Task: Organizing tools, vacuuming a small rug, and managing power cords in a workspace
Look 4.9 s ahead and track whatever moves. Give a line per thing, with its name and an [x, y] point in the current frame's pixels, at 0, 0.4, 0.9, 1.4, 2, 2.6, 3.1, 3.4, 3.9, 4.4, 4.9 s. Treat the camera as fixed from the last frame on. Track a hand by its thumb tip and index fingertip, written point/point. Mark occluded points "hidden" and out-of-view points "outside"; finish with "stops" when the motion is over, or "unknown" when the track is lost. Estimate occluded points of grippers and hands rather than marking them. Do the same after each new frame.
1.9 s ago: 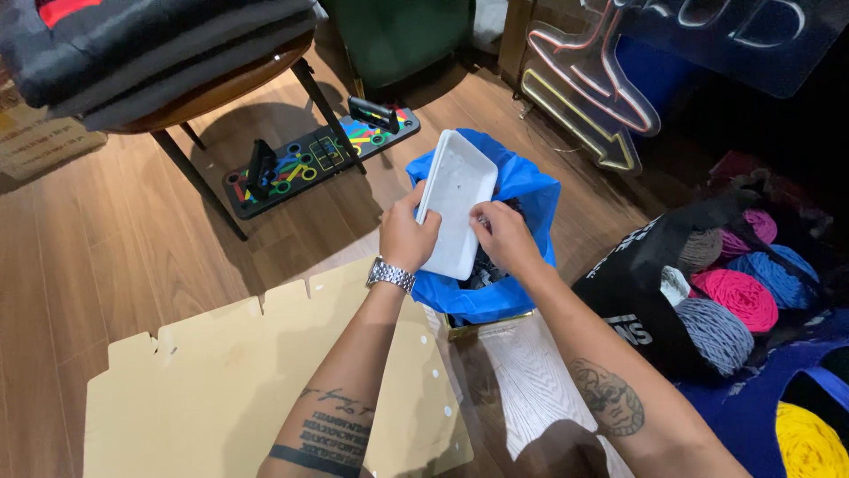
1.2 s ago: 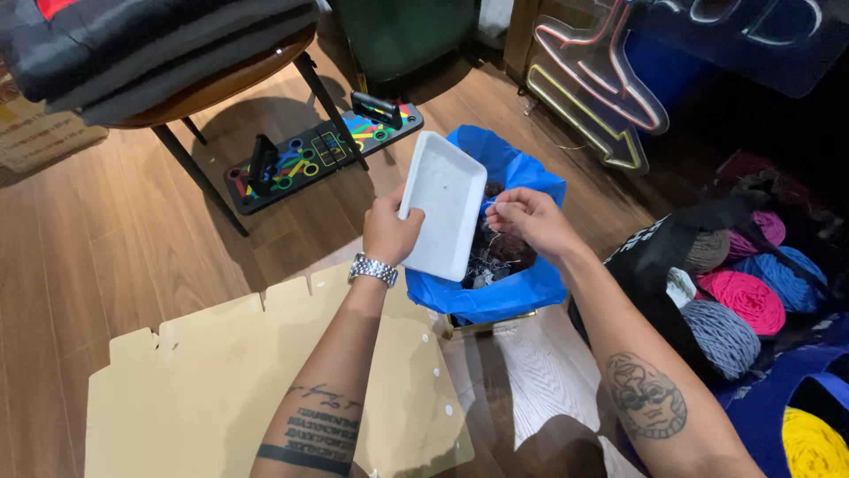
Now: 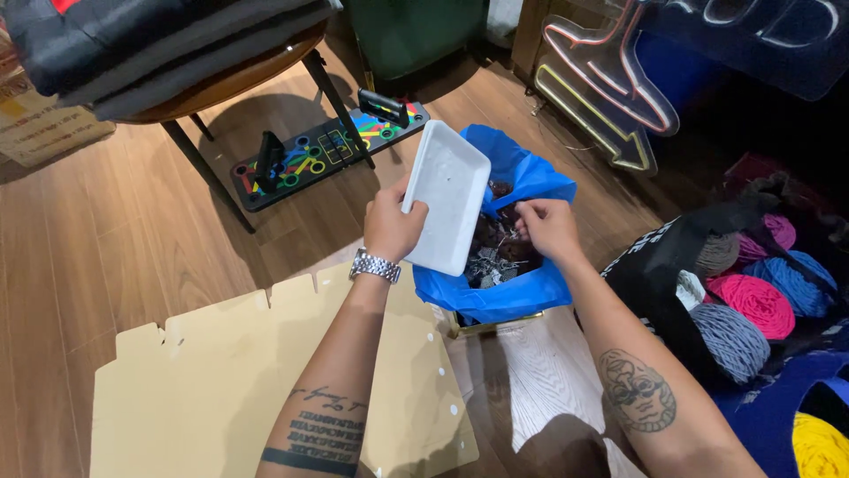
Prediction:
white foam tray: [447, 197] [461, 203] [453, 196] [460, 197] [447, 191] [450, 190] [458, 192] [452, 188] [439, 185] [445, 201] [505, 163]
left hand: [422, 203]/[412, 174] [431, 208]/[426, 177] [420, 204]/[415, 178] [429, 204]/[423, 179] [419, 199]/[412, 173] [420, 197]/[413, 172] [431, 197]/[424, 171] [427, 194]/[419, 167] [410, 193]/[404, 163] [416, 197]/[402, 170] [474, 192]/[483, 192]
right hand: [520, 206]/[516, 212] [499, 203]/[493, 194] [509, 237]/[502, 224] [468, 233]/[465, 228] [507, 213]/[509, 208] [503, 220]/[509, 202] [484, 221]/[480, 217] [494, 210]/[488, 220] [516, 218]/[502, 213] [532, 192]/[517, 192] [539, 175]/[524, 184]

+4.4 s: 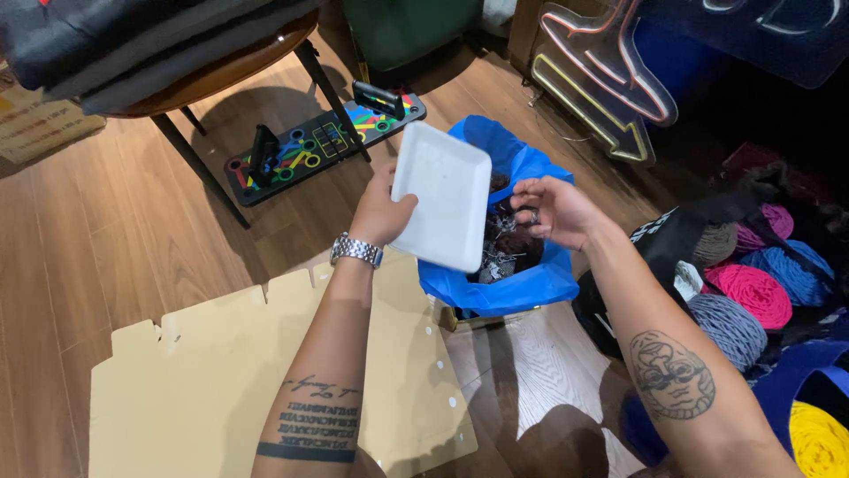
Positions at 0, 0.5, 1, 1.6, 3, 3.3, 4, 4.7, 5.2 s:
white foam tray: [442, 197] [503, 158] [490, 166] [475, 206] [470, 261] [467, 246] [472, 250] [469, 237] [471, 235]
left hand: [413, 192]/[398, 165] [472, 187]/[481, 187] [457, 193]/[465, 194] [442, 213]/[438, 216] [451, 246]/[449, 242] [444, 235]/[442, 230] [449, 237]/[452, 243] [443, 228]/[444, 232] [447, 225]/[447, 226]
right hand: [531, 187]/[515, 187] [537, 169]/[522, 179] [547, 180]/[533, 188] [512, 240]/[511, 235] [470, 218]/[475, 217] [493, 203]/[489, 194] [486, 205]/[487, 203] [502, 203]/[495, 192] [489, 196]/[490, 183]

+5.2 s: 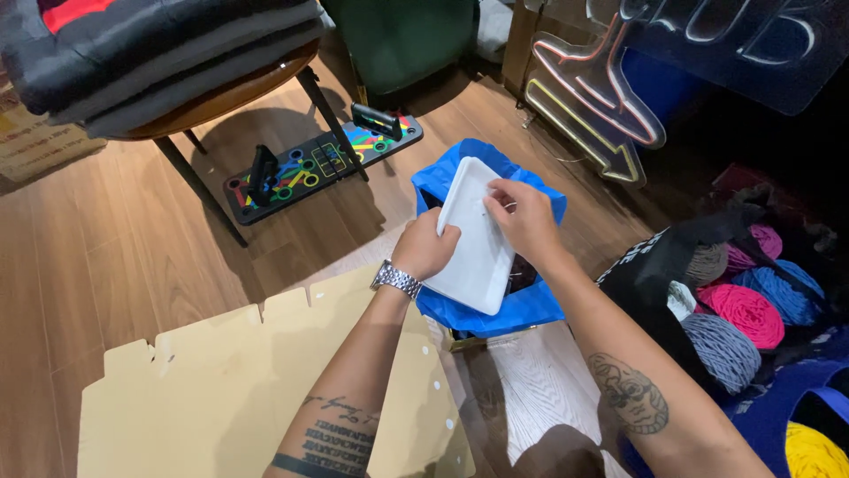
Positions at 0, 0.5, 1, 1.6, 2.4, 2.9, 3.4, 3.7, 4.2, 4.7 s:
white foam tray: [472, 239] [469, 240] [472, 237] [466, 217] [468, 205] [440, 194] [460, 216] [473, 218] [437, 182] [479, 205]
left hand: [448, 229]/[448, 231] [447, 230]/[450, 234] [450, 228]/[452, 231] [439, 215]/[437, 213] [443, 207]/[439, 210] [420, 201]/[414, 202] [436, 213]/[434, 215] [447, 212]/[447, 213] [413, 192]/[409, 189] [451, 194]/[444, 200]
right hand: [489, 201]/[490, 188] [487, 202]/[486, 197] [488, 201]/[490, 192] [512, 187]/[506, 181] [494, 191]/[492, 186] [502, 213]/[506, 209] [464, 193]/[463, 184] [450, 187]/[449, 185] [510, 185]/[514, 180] [520, 178]/[517, 173]

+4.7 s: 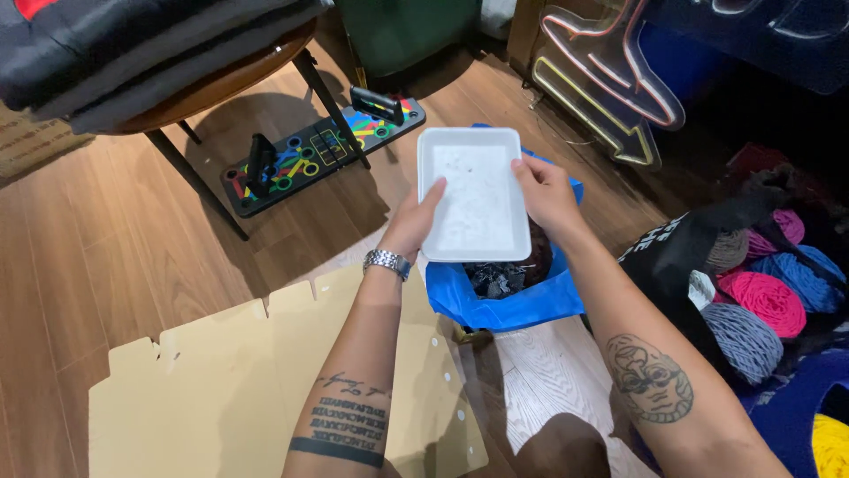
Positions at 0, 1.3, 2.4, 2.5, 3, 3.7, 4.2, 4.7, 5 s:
white foam tray: [474, 194] [662, 206] [775, 127] [801, 117] [774, 128] [771, 127] [742, 137] [811, 103] [806, 99]
left hand: [445, 183]/[436, 188] [668, 260]/[662, 228] outside/[836, 68] outside/[845, 75] [812, 28]/[780, 51] [760, 27]/[749, 21] outside/[833, 114] [605, 205]/[598, 179] [643, 168]/[636, 161]
right hand: [516, 165]/[512, 159] [788, 159]/[768, 142] outside outside outside outside outside/[833, 14] outside outside

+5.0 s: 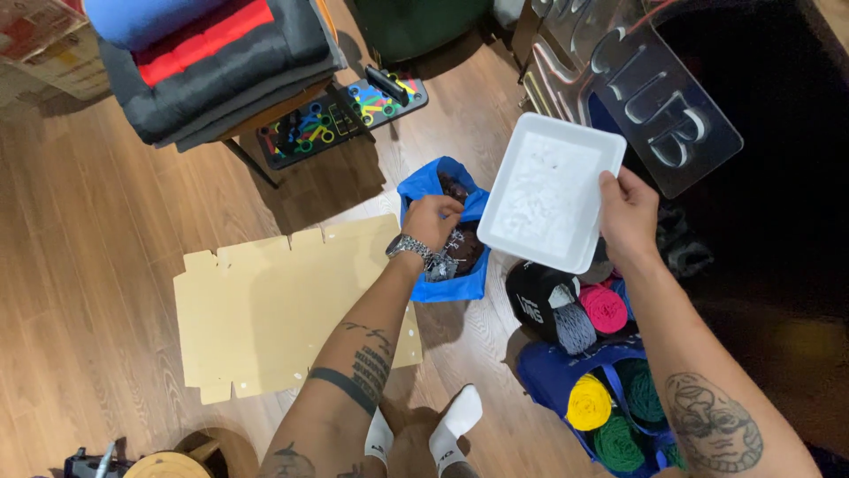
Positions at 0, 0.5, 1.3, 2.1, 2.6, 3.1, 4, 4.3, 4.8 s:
white foam tray: [550, 193] [473, 210] [144, 411] outside outside outside outside stops
left hand: [457, 214]/[460, 209] [420, 219]/[420, 204] outside outside outside outside outside outside outside
right hand: [609, 177]/[607, 166] [509, 187]/[512, 170] [115, 451]/[126, 435] outside outside outside outside outside outside

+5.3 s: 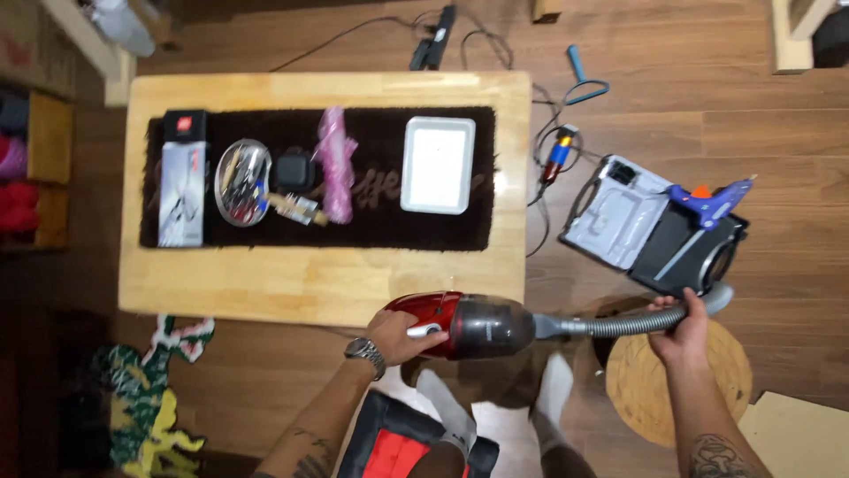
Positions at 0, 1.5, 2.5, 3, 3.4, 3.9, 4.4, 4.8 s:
red handheld vacuum with gray hose: [462, 325] [421, 396] hidden hidden hidden hidden hidden hidden
low wooden table with dark rug: [324, 197] [324, 197] [312, 190] [294, 183] [280, 200] stops
black power strip with cords: [440, 37] [440, 37] [440, 37] [440, 37] [440, 37] [440, 37] [443, 60] [458, 33]
left hand: [442, 337]/[410, 344] [387, 339]/[390, 354] [320, 267]/[337, 271] [334, 260]/[344, 278] [380, 185]/[344, 184] [427, 47]/[410, 44] [419, 8]/[410, 8] [435, 12]/outside
right hand: [690, 291]/[679, 298] [534, 317]/[550, 310] [487, 243]/[487, 236] [479, 226]/[487, 210] [489, 201]/[490, 202] [500, 65]/[502, 57] [455, 48]/[445, 45] [478, 16]/[462, 12]

